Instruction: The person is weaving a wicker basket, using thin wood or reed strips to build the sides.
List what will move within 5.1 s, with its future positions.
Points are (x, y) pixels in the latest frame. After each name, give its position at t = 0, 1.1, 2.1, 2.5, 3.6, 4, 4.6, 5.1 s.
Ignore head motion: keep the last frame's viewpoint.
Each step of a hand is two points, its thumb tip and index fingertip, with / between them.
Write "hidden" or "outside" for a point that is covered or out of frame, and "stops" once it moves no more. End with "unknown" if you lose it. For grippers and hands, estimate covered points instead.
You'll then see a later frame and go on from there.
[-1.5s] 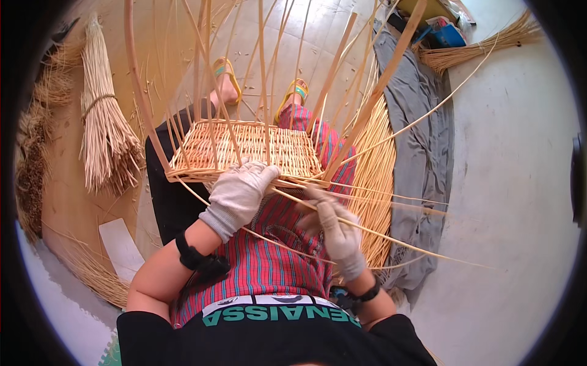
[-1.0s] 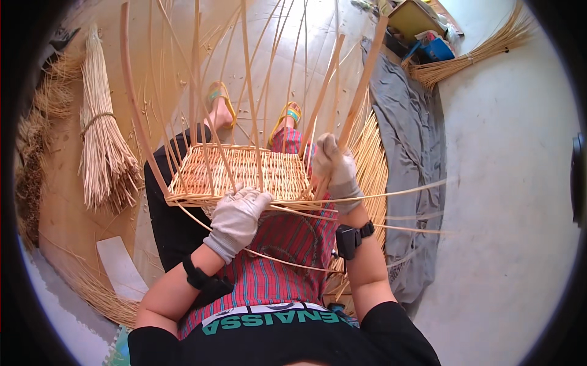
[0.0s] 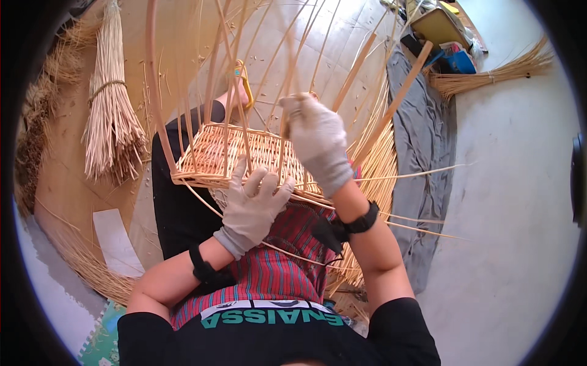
wicker basket with upright stakes: (246, 159) (266, 160) (247, 158) (251, 160) (252, 184) (303, 182) (276, 170) (266, 162)
left hand: (286, 205)/(295, 182) (300, 193)/(310, 163) (326, 160)/(323, 137) (343, 152)/(334, 155) (340, 230)/(332, 204) (289, 242)/(289, 230) (236, 183)/(235, 170) (245, 185)/(239, 171)
right hand: (284, 101)/(283, 103) (316, 111)/(336, 70) (333, 172)/(341, 163) (341, 176)/(340, 166) (339, 175)/(365, 150) (358, 215)/(363, 213) (278, 222)/(283, 196) (271, 141)/(294, 111)

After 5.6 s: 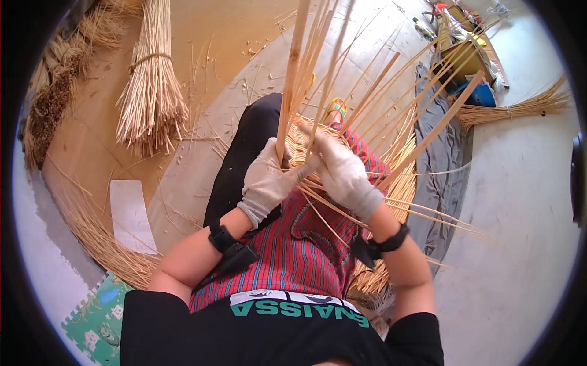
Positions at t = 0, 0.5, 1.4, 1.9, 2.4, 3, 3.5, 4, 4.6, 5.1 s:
wicker basket with upright stakes: (316, 151) (323, 157) (321, 154) (320, 156) (314, 149) (320, 152) (325, 155) (328, 154) (325, 156) (313, 148)
left hand: (305, 165)/(285, 159) (303, 164)/(283, 162) (301, 164)/(282, 160) (302, 168)/(281, 163) (289, 177)/(280, 160) (306, 188)/(326, 174) (303, 192)/(321, 174) (310, 184)/(322, 176) (313, 187)/(321, 179) (330, 195)/(342, 182)
right hand: (313, 159)/(306, 131) (355, 226)/(362, 209) (351, 201)/(359, 192) (367, 129)/(364, 117) (323, 72)/(322, 54) (380, 235)/(371, 223) (351, 248)/(356, 242) (380, 214)/(390, 210) (390, 153)/(383, 142) (348, 99)/(339, 104)

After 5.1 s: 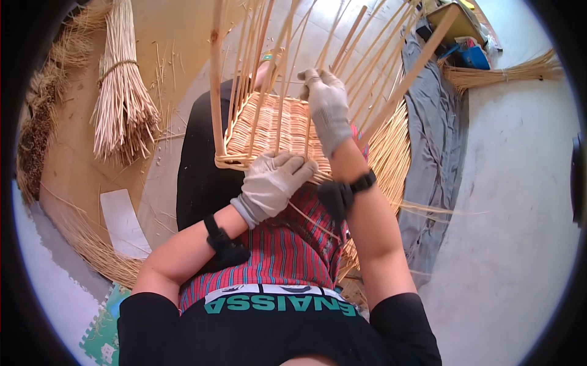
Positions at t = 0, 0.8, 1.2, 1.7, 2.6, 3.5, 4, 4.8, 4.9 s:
wicker basket with upright stakes: (275, 131) (279, 133) (261, 126) (263, 124) (264, 122) (282, 142) (279, 139) (290, 144) (289, 145)
left hand: (301, 181)/(314, 165) (296, 165)/(308, 145) (303, 142)/(313, 123) (338, 134)/(322, 139) (316, 143)/(308, 129) (223, 159)/(224, 146) (235, 151)/(237, 141) (228, 155)/(234, 141) (228, 155)/(233, 141)
right hand: (309, 70)/(300, 77) (320, 103)/(337, 52) (326, 158)/(342, 150) (327, 162)/(331, 151) (317, 152)/(345, 103) (323, 181)/(325, 167) (224, 47)/(240, 28) (296, 189)/(287, 190) (288, 191)/(279, 189)

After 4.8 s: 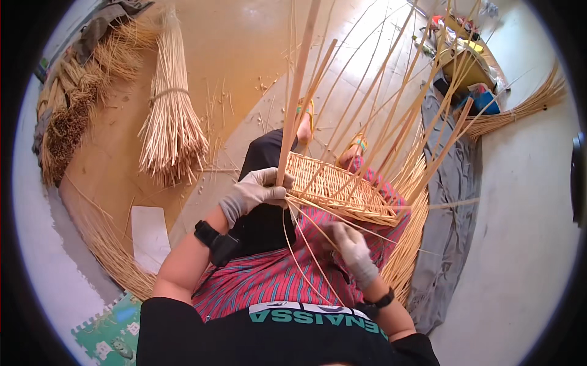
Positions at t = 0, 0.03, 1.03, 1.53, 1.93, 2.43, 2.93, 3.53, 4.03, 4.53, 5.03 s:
wicker basket with upright stakes: (338, 188) (337, 188) (336, 186) (331, 184) (327, 184) (324, 180) (330, 187) stops
left hand: (286, 191)/(291, 181) (286, 191)/(290, 181) (291, 187)/(286, 182) (301, 188)/(285, 187) (300, 188)/(282, 184) (298, 186)/(280, 183) (298, 187)/(281, 181) (309, 207)/(316, 196) (306, 196)/(322, 180) (320, 208)/(338, 184) (322, 213)/(326, 205)
right hand: (338, 225)/(329, 227) (332, 226)/(323, 225) (297, 202)/(300, 176) (345, 198)/(355, 195) (357, 170)/(374, 146) (347, 190)/(357, 171) (314, 184)/(319, 183) (325, 209)/(326, 199) (342, 159)/(346, 135) (350, 197)/(355, 186) (334, 175)/(333, 181)

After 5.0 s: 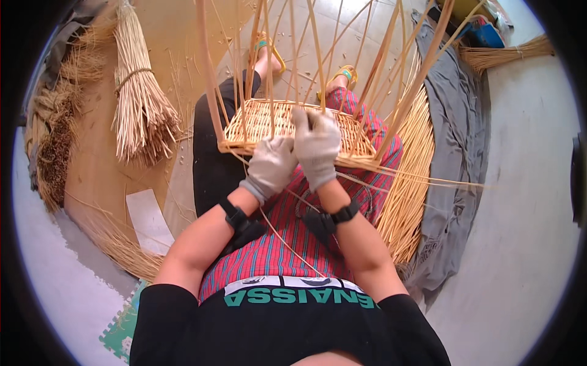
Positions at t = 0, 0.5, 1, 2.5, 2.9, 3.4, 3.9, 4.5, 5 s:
wicker basket with upright stakes: (295, 130) (281, 122) (330, 129) (298, 129) (293, 129) (246, 135) (295, 130) (293, 130) (288, 128)
thin reed strip: hidden hidden hidden hidden (170, 162) (202, 145) (469, 185) (368, 196) (382, 137)
left hand: (298, 162)/(300, 152) (292, 165)/(297, 143) (291, 164)/(304, 140) (162, 156)/(164, 162) (182, 172)/(181, 176) (332, 266)/(334, 268) (287, 166)/(299, 145) (296, 181)/(292, 172) (309, 163)/(319, 133)
right hand: (298, 116)/(300, 123) (317, 149)/(327, 127) (313, 174)/(323, 150) (334, 164)/(350, 148) (330, 163)/(346, 144) (228, 159)/(229, 155) (523, 222)/(517, 208) (342, 188)/(351, 186) (365, 129)/(371, 120)

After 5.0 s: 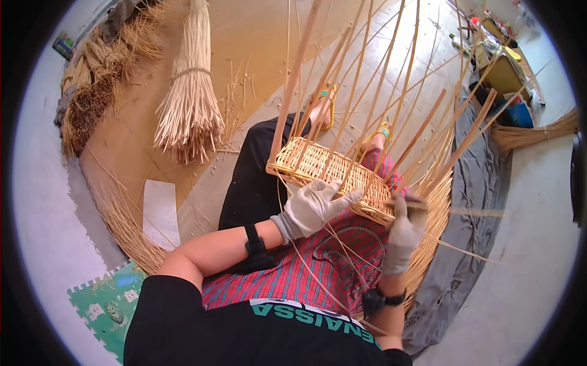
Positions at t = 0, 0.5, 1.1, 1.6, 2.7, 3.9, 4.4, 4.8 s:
wicker basket with upright stakes: (332, 178) (336, 178) (332, 176) (338, 178) (351, 180) (335, 176) (342, 177) (352, 176)
thin reed strip: (408, 206) (422, 237) hidden hidden hidden hidden hidden hidden
left hand: (339, 213)/(357, 190) (337, 204)/(354, 189) (348, 209)/(360, 199) (353, 215)/(368, 189) (359, 217)/(383, 193) (380, 210)/(380, 201) (387, 218)/(393, 198) (387, 222)/(393, 206)
right hand: (396, 196)/(402, 188) (401, 211)/(420, 194) (387, 174)/(413, 151) (404, 167)/(416, 147) (413, 164)/(438, 130) (391, 205)/(403, 189) (393, 225)/(397, 216) (397, 229)/(399, 217)

